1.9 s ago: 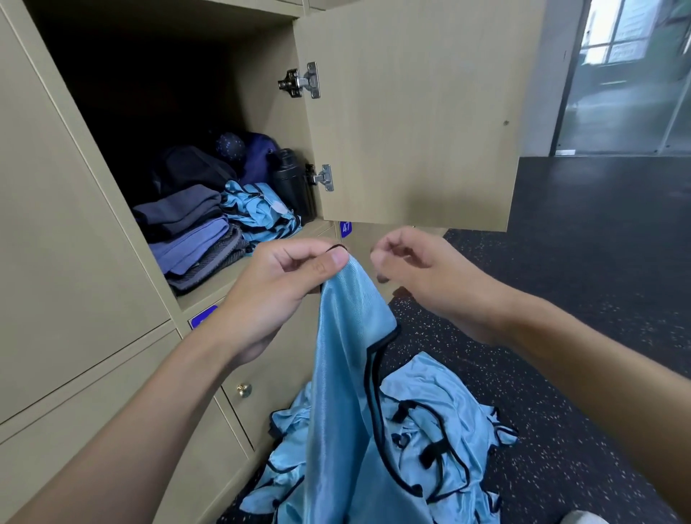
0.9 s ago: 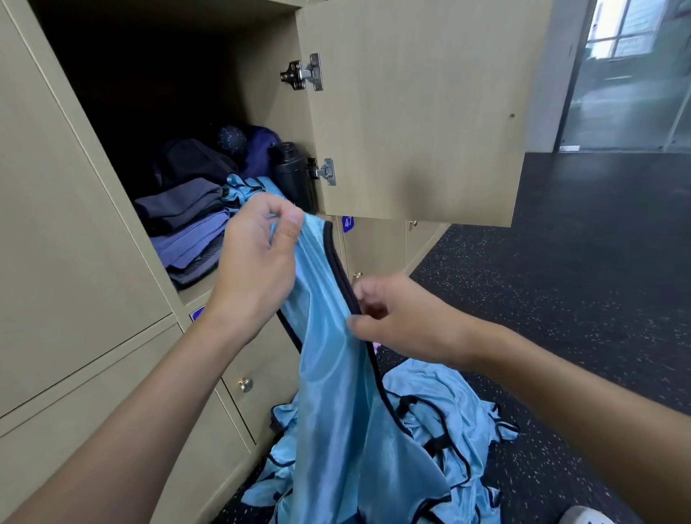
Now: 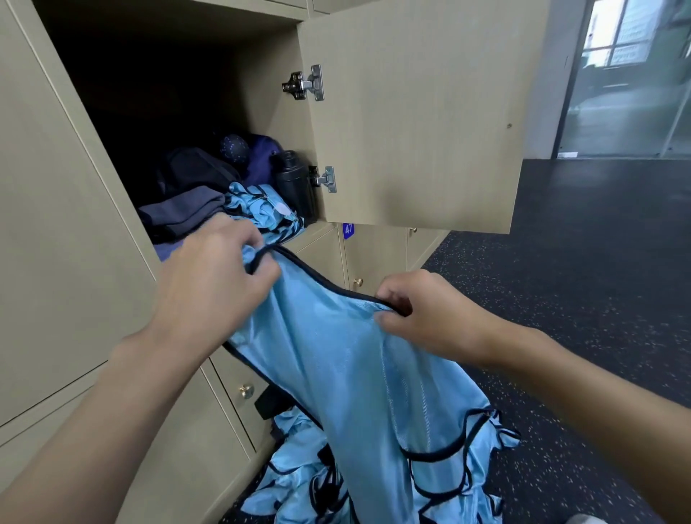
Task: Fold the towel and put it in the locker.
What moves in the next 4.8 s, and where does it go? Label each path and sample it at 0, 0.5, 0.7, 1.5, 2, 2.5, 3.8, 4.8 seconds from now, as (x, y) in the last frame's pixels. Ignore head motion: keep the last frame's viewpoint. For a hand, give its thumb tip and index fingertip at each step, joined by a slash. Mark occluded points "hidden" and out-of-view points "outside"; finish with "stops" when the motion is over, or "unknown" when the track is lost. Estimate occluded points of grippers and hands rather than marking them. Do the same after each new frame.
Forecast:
light blue bib with black trim: (362, 384) (371, 404) (352, 415) (353, 418) (362, 402) (351, 411) (364, 395) (393, 354)
left hand: (267, 253)/(265, 252) (326, 304)/(322, 311) (336, 321)/(340, 304) (377, 309)/(383, 291) (353, 278)/(350, 285) (387, 299)/(367, 298) (334, 248)/(335, 249) (355, 252)/(341, 258)
right hand: (378, 314)/(390, 321) (373, 324)/(382, 326) (372, 313)/(387, 321) (386, 287)/(372, 291) (385, 287)/(377, 280) (378, 297)/(372, 283) (367, 288)/(363, 296) (392, 217)/(387, 231)

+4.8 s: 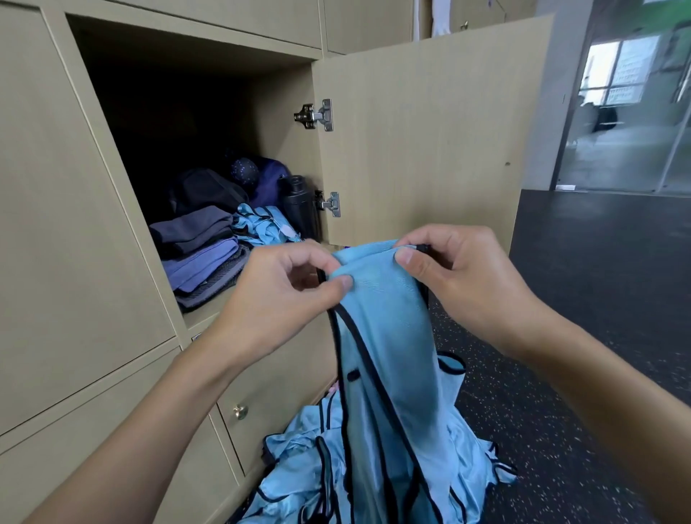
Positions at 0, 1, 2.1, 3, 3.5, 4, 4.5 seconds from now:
light blue bib with black trim: (391, 384) (401, 371) (368, 393) (360, 386) (396, 386) (378, 389) (375, 387)
left hand: (358, 282)/(345, 287) (334, 230)/(312, 197) (344, 275)/(291, 215) (326, 269)/(284, 220) (357, 303)/(304, 221) (369, 310)/(302, 260) (336, 285)/(272, 236)
right hand: (394, 251)/(389, 264) (387, 266)/(409, 200) (373, 318)/(392, 215) (397, 274)/(425, 211) (420, 258)/(444, 216) (385, 288)/(426, 218) (372, 302)/(426, 213)

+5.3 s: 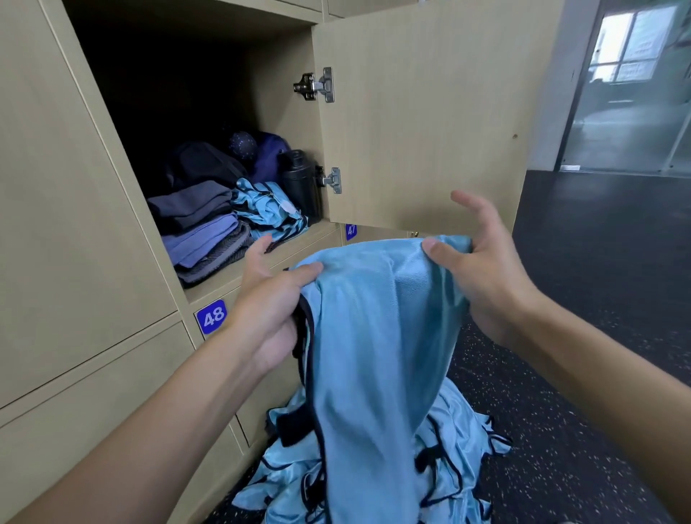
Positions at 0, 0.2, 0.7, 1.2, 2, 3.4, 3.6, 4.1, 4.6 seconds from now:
light blue bib with black trim: (376, 367) (353, 367) (377, 374) (362, 364) (354, 359) (389, 389) (382, 394) (353, 338) (383, 322)
left hand: (324, 266)/(281, 230) (342, 269)/(295, 218) (342, 258)/(317, 257) (339, 287)/(340, 267) (325, 270)/(301, 240) (350, 294)/(331, 316) (374, 276)/(368, 300) (339, 257)/(326, 232) (374, 286)/(301, 226)
right hand: (416, 236)/(448, 182) (378, 291)/(405, 206) (383, 264)/(417, 191) (407, 281)/(402, 261) (403, 268)/(432, 211) (389, 301)/(403, 313) (373, 310)/(366, 324) (371, 300)/(399, 234) (382, 266)/(428, 205)

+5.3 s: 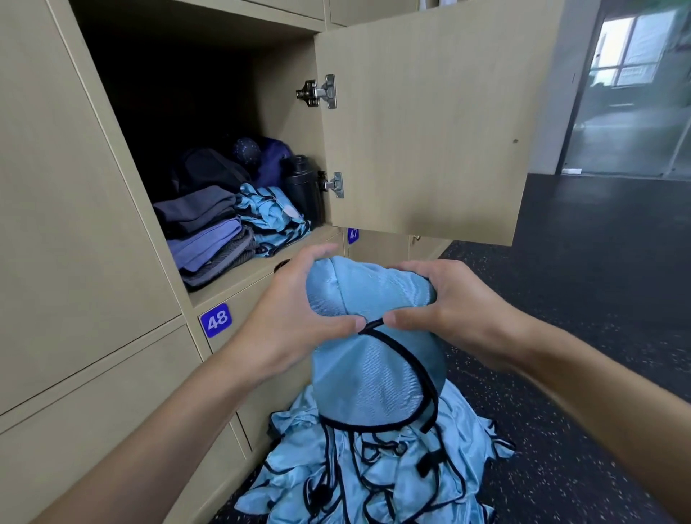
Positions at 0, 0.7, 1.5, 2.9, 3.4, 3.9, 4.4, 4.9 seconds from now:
light blue bib with black trim: (375, 346) (380, 325) (375, 325) (260, 188) (257, 203) (260, 210) (260, 212) (264, 202)
left hand: (372, 328)/(352, 250) (359, 287)/(339, 251) (356, 346)/(354, 262) (255, 178)/(247, 155) (252, 197)/(246, 189) (256, 206)/(247, 192) (264, 205)/(251, 189) (259, 193)/(250, 177)
right hand: (384, 321)/(372, 289) (379, 307)/(417, 208) (372, 322)/(360, 275) (260, 182)/(262, 151) (264, 199)/(265, 181) (264, 209)/(269, 189) (266, 211)/(273, 193) (267, 193)/(270, 168)

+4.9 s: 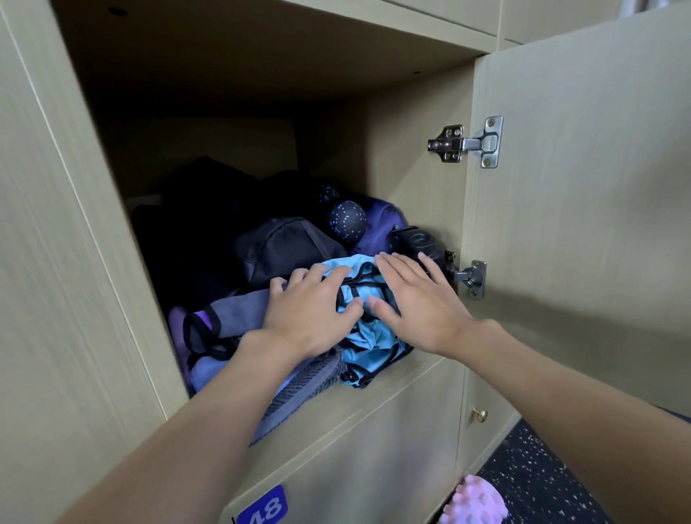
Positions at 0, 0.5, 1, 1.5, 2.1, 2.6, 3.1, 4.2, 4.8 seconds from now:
light blue bib with black trim: (360, 288) (374, 297) (358, 277) stops
left hand: (358, 293)/(347, 262) (377, 310)/(366, 277) outside outside outside outside outside unknown
right hand: (370, 294)/(377, 251) (394, 321)/(395, 279) outside outside outside outside outside unknown

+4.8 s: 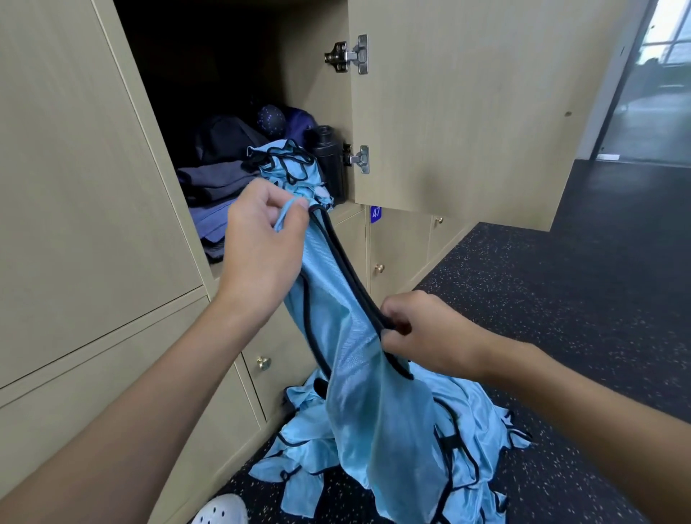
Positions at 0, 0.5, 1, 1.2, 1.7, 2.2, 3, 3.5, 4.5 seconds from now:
light blue bib with black trim: (367, 378) (386, 406) (379, 388) (374, 381) (377, 391) (390, 408) (399, 394) (390, 386) (377, 391)
left hand: (300, 195)/(295, 214) (368, 325)/(354, 325) (313, 269)/(303, 278) (336, 301)/(333, 275) (344, 290)/(338, 299) (405, 338)/(399, 332) (402, 298)/(396, 305) (389, 266)/(384, 274) (379, 264)/(382, 268)
right hand: (381, 332)/(400, 335) (378, 306)/(374, 312) (387, 312)/(399, 317) (391, 306)/(402, 314) (396, 322)/(401, 319) (394, 322)/(396, 318) (421, 287)/(414, 252) (430, 286)/(415, 253) (432, 285)/(402, 283)

